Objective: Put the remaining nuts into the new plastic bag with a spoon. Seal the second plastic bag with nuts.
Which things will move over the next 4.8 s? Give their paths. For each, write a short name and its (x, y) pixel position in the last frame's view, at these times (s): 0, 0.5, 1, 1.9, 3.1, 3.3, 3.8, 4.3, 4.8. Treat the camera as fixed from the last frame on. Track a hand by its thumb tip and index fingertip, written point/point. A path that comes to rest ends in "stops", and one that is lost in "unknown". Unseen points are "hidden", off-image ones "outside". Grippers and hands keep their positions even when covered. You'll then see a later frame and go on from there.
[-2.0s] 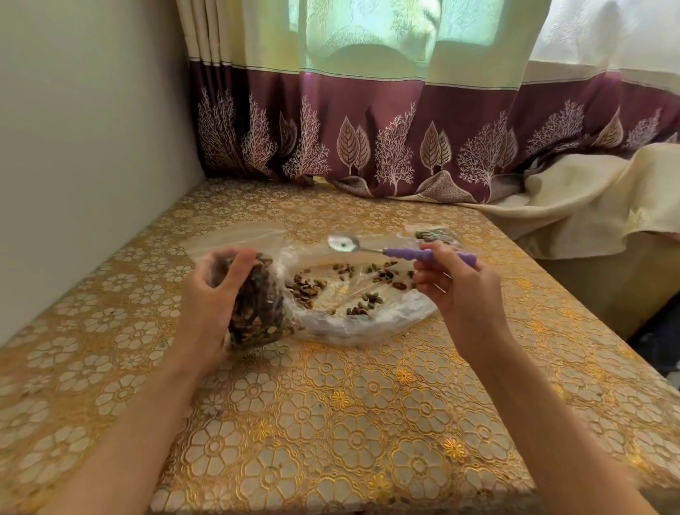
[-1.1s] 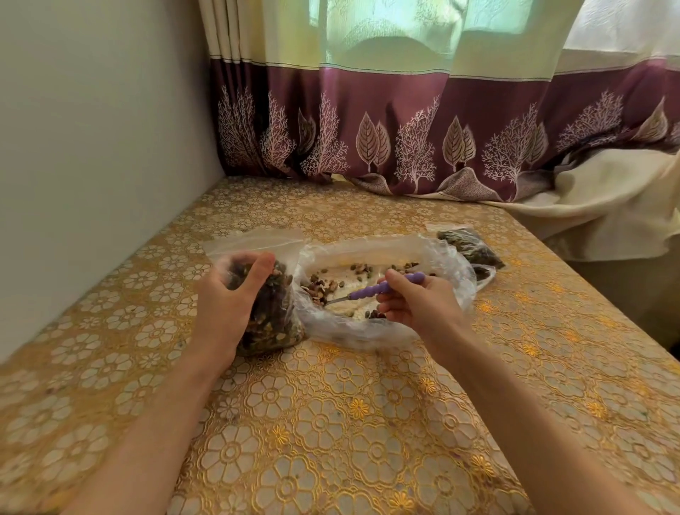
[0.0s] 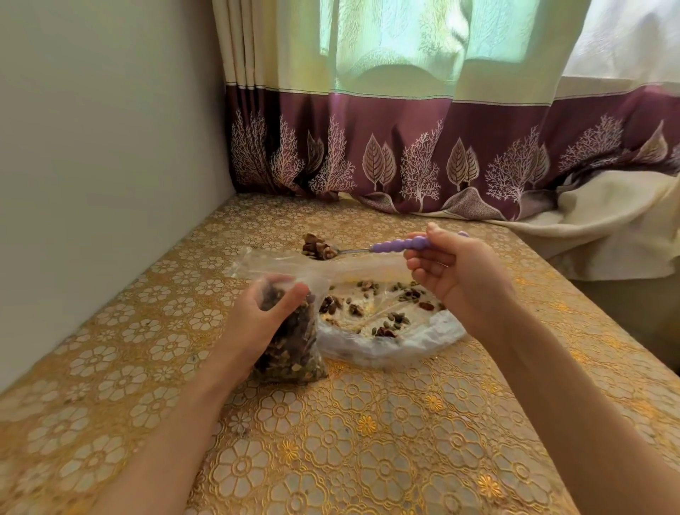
metal spoon with purple handle: (385, 247) (363, 251) (422, 291) hidden hidden hidden (443, 337) stops
small zip bag full of nuts: (288, 333) (289, 335) (293, 335) (371, 332) (397, 351) stops
left hand: (307, 293)/(300, 278) (309, 292)/(302, 279) (311, 290)/(307, 286) (393, 307)/(382, 279) (365, 296)/(376, 295) (352, 292)/(361, 289) (362, 296)/(366, 295) (371, 301)/(373, 299) (370, 298)/(377, 303)
right hand: (424, 225)/(407, 240) (401, 240)/(383, 238) (453, 282)/(439, 292) (406, 326)/(386, 310) (441, 302)/(421, 300) (442, 302)/(427, 301) (445, 302)/(432, 304) (435, 304)/(435, 307) (427, 300)/(427, 307)

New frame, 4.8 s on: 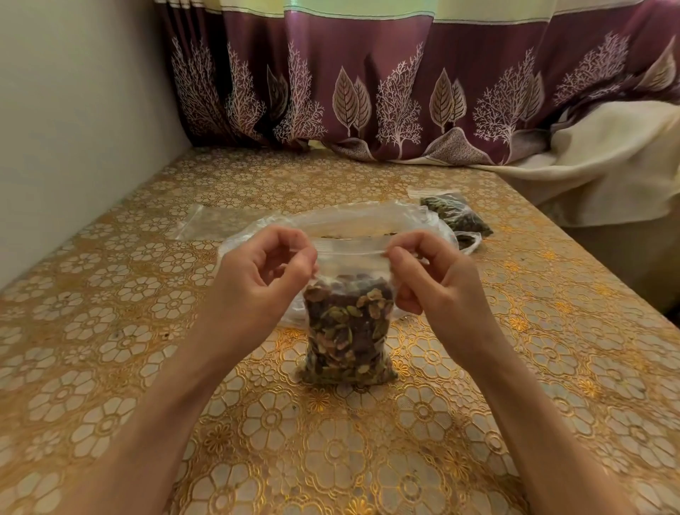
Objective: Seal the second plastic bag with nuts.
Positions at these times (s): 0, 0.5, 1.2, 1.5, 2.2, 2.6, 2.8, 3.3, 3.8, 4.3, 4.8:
small zip bag full of nuts: (347, 321) (347, 322) (349, 324) (348, 325) (348, 332) (347, 325) (345, 326) (347, 316) (380, 258) (507, 189) (488, 205)
left hand: (314, 252)/(322, 258) (331, 258)/(329, 257) (341, 263)/(347, 262) (359, 268)/(354, 264) (354, 274)/(352, 270) (324, 259)/(326, 249) (314, 260)/(313, 252) (338, 314)/(335, 273) (330, 260)/(335, 226) (280, 253)/(279, 225) (281, 256)/(280, 232)
right hand: (387, 252)/(384, 260) (375, 254)/(377, 259) (365, 265)/(367, 266) (358, 270)/(357, 266) (352, 272)/(352, 270) (387, 263)/(385, 260) (400, 253)/(382, 256) (406, 245)/(406, 250) (348, 281)/(399, 216) (487, 197)/(532, 180) (480, 198)/(496, 192)

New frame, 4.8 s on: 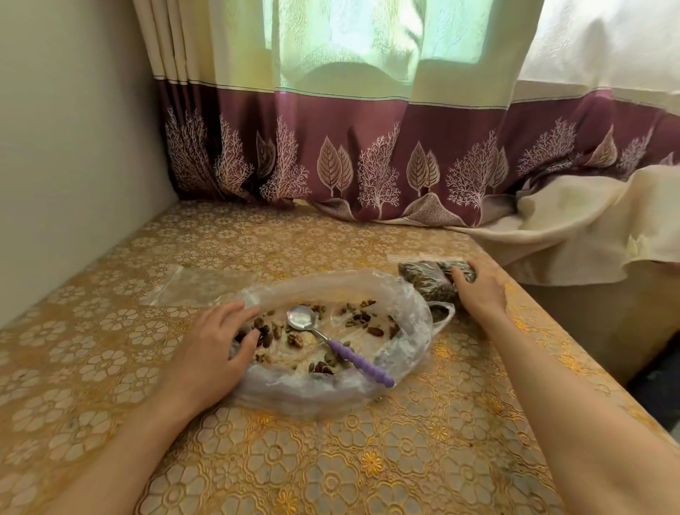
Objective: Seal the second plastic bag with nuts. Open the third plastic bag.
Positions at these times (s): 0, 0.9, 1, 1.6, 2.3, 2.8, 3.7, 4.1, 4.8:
small zip bag full of nuts: (460, 274) (464, 289) stops
clear, mostly empty zip bag: (198, 287) (198, 287) (198, 287) (184, 303) (211, 245) (282, 295) (309, 332) (316, 327) (310, 332)
left hand: (257, 329)/(258, 301) (194, 304)/(206, 284) (193, 315)/(203, 290) (200, 319)/(195, 300) (200, 276)/(216, 275) (225, 279)/(211, 278) (294, 336)/(296, 335) (291, 333)/(293, 340) (291, 339)/(299, 334)
right hand: (452, 266)/(468, 260) (266, 359)/(269, 323) (266, 362)/(268, 325) (265, 364)/(267, 338) (290, 329)/(279, 327) (320, 327)/(310, 325) (292, 339)/(291, 348) (290, 343)/(286, 348) (296, 340)/(286, 344)

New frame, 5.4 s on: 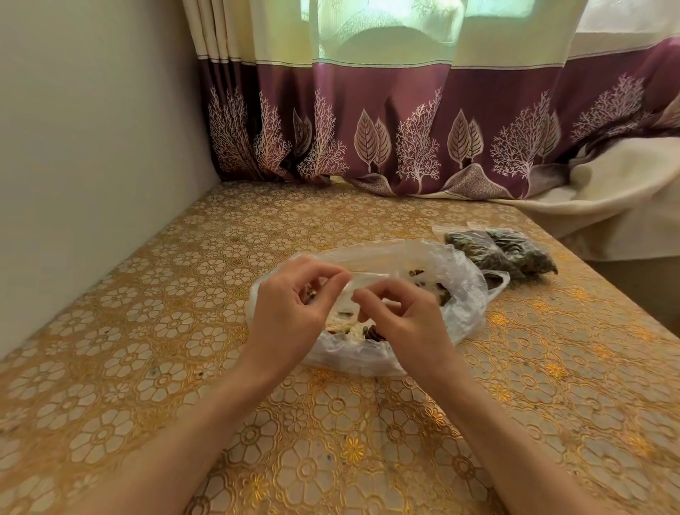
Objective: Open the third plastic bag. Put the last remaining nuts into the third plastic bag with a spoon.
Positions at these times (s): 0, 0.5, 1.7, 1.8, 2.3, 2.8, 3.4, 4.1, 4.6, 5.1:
metal spoon with purple handle: (414, 329) (414, 329) (414, 329) (414, 329) (414, 329) (414, 329) (414, 329) (444, 281) (470, 288) (456, 298)
clear, mostly empty zip bag: (363, 285) (382, 238) (342, 279) (339, 280) (344, 283) (323, 294) (313, 282) (286, 263) (288, 298) (281, 289)
left hand: (350, 277)/(353, 277) (361, 276)/(352, 247) (288, 240)/(292, 254) (281, 236)/(287, 252) (363, 294)/(325, 214) (373, 337)/(366, 259) (362, 300)/(320, 242) (332, 265)/(290, 226) (335, 310)/(296, 257) (324, 299)/(286, 248)
right hand: (349, 292)/(352, 305) (405, 266)/(399, 267) (387, 276)/(376, 281) (383, 281)/(377, 279) (381, 287)/(382, 268) (366, 295)/(363, 277) (405, 299)/(441, 317) (480, 253)/(470, 263) (504, 242)/(485, 264) (484, 248)/(471, 273)

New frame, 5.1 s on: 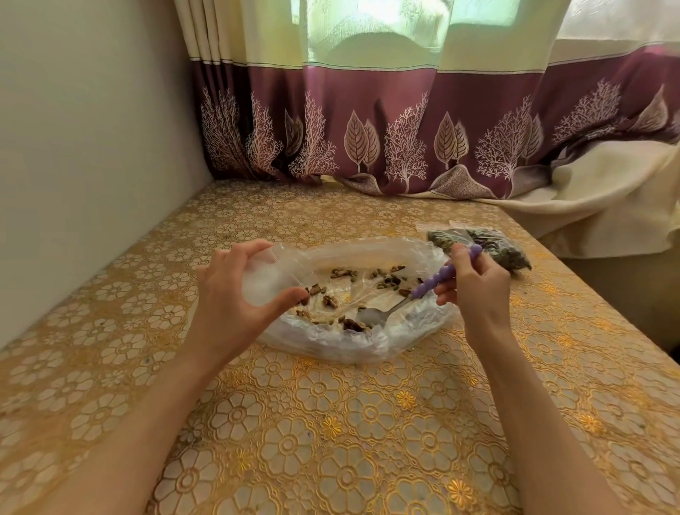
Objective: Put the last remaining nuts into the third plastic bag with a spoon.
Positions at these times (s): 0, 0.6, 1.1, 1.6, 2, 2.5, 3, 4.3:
metal spoon with purple handle: (421, 289) (372, 298) (395, 281) (343, 268) (321, 257) (384, 269) (352, 268) (317, 289)
clear, mostly empty zip bag: (266, 281) (260, 278) (268, 289) (269, 290) (261, 286) (229, 267) stops
left hand: (305, 290)/(271, 244) (299, 288)/(266, 240) (312, 303)/(286, 252) (322, 306)/(280, 242) (313, 290)/(280, 245) (270, 267)/(234, 235) stops
right hand: (456, 244)/(444, 268) (400, 259)/(395, 284) (443, 245)/(427, 270) (398, 233)/(381, 259) (387, 235)/(371, 247) (424, 237)/(412, 259) (384, 247)/(376, 263) (357, 266)/(341, 291)

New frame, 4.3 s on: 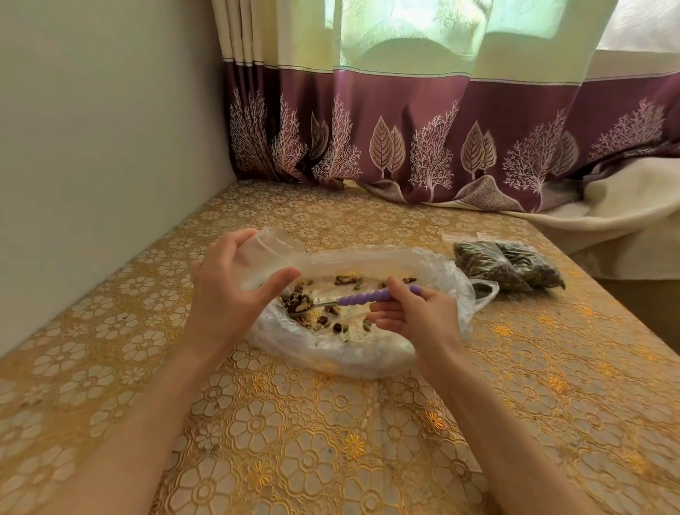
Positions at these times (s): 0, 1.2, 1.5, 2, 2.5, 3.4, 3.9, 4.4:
metal spoon with purple handle: (353, 299) (356, 264) (411, 269) (415, 271) (357, 272) (369, 244) (322, 226) (405, 261)
clear, mostly empty zip bag: (259, 265) (270, 277) (268, 273) (252, 266) (244, 262) stops
left hand: (298, 269)/(263, 232) (320, 283)/(284, 239) (312, 279)/(276, 234) (294, 267)/(258, 230) (281, 261)/(245, 228) (280, 259)/(245, 227) (281, 257)/(248, 234) (282, 257)/(248, 232)
right hand: (385, 276)/(369, 302) (404, 252)/(393, 257) (455, 248)/(436, 266) (441, 241)/(432, 260) (394, 246)/(372, 270) (413, 225)/(394, 243) (366, 193)/(353, 215) (459, 219)/(438, 243)

